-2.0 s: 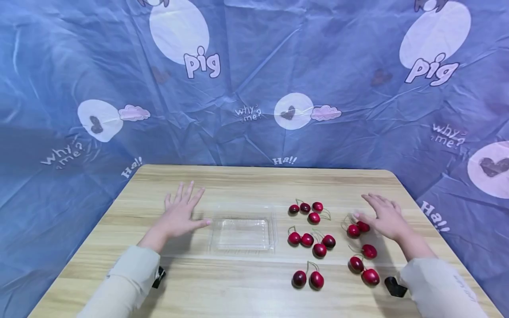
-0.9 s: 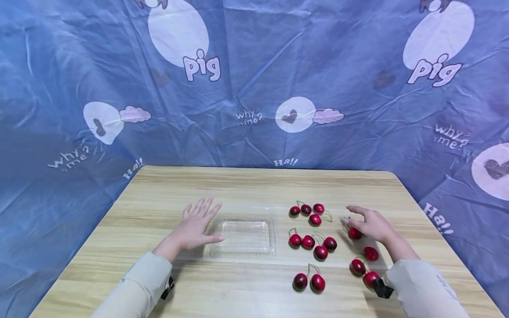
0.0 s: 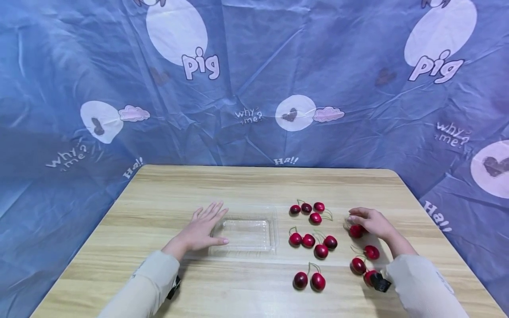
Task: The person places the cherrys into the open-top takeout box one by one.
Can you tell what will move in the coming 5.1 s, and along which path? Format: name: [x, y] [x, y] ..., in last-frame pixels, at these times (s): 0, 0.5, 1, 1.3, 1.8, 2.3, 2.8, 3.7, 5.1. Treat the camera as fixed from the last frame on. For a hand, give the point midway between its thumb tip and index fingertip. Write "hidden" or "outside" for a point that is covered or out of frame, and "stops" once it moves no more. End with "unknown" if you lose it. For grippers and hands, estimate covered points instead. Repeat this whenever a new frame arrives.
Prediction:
pair of red cherries with joined stems: [359, 230] [359, 230] [359, 230] [358, 231] [357, 231] [356, 230] [353, 228] [343, 222] [315, 222]
right hand: [357, 216] [356, 219] [358, 220] [357, 220] [356, 221] [360, 217] [362, 214] [355, 208] [328, 208]

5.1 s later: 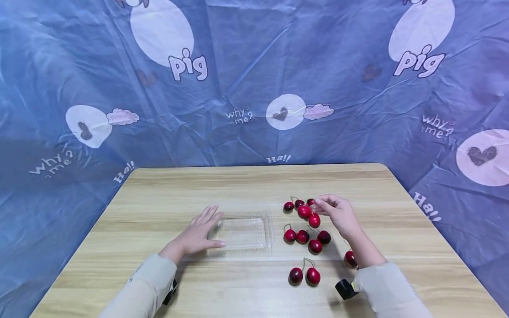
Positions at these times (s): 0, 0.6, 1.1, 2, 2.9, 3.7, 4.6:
pair of red cherries with joined stems: [309, 216] [295, 217] [287, 221] [272, 224] [265, 223] [259, 226] [255, 228]
right hand: [321, 202] [307, 202] [297, 205] [282, 210] [274, 209] [267, 212] [260, 215]

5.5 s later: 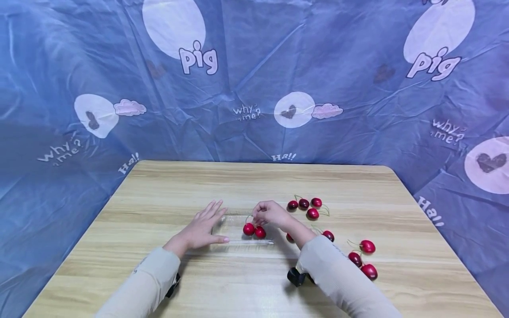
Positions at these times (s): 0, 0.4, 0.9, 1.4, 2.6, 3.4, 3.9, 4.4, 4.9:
right hand: [259, 219] [258, 221] [259, 222] [258, 222] [257, 220] [260, 215] [271, 213] [281, 212] [294, 213]

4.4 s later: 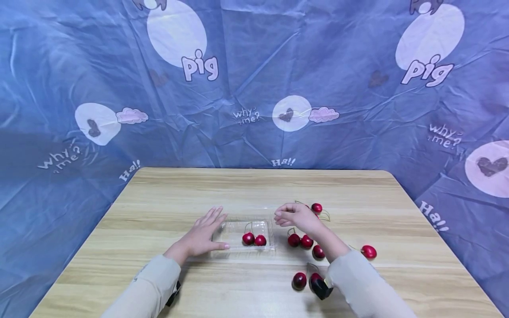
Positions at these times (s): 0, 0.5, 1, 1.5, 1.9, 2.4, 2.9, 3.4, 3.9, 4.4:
right hand: [281, 215] [293, 217] [309, 220] [322, 225] [330, 222] [339, 221] [342, 225] [347, 228] [352, 233] [355, 237]

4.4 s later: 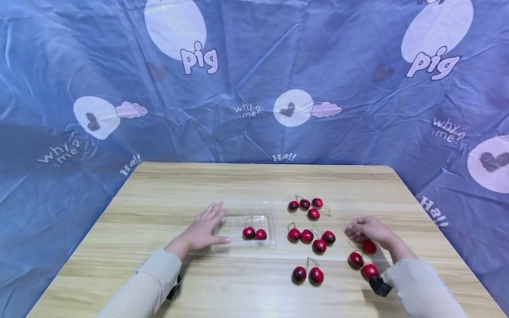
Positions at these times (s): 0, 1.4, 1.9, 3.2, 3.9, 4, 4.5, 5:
single red cherry with stem: [369, 247] [370, 250] [372, 249] [353, 233] [334, 225] [330, 224] [317, 223] [299, 222]
right hand: [355, 232] [356, 247] [358, 245] [355, 217] [343, 208] [340, 207] [327, 206] [312, 206]

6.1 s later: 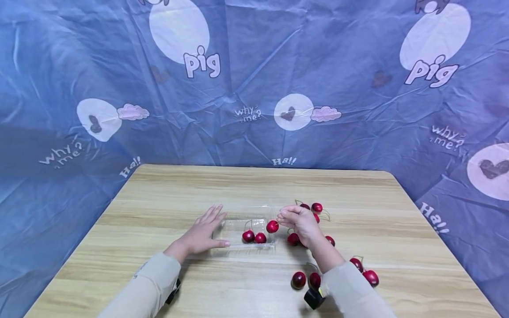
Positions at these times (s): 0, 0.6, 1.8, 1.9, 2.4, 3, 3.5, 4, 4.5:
single red cherry with stem: [272, 227] [260, 227] [243, 228] [241, 228] [237, 232] [231, 237] stops
right hand: [287, 214] [274, 214] [250, 214] [249, 214] [245, 219] [242, 223] [241, 227] [243, 220] [252, 216]

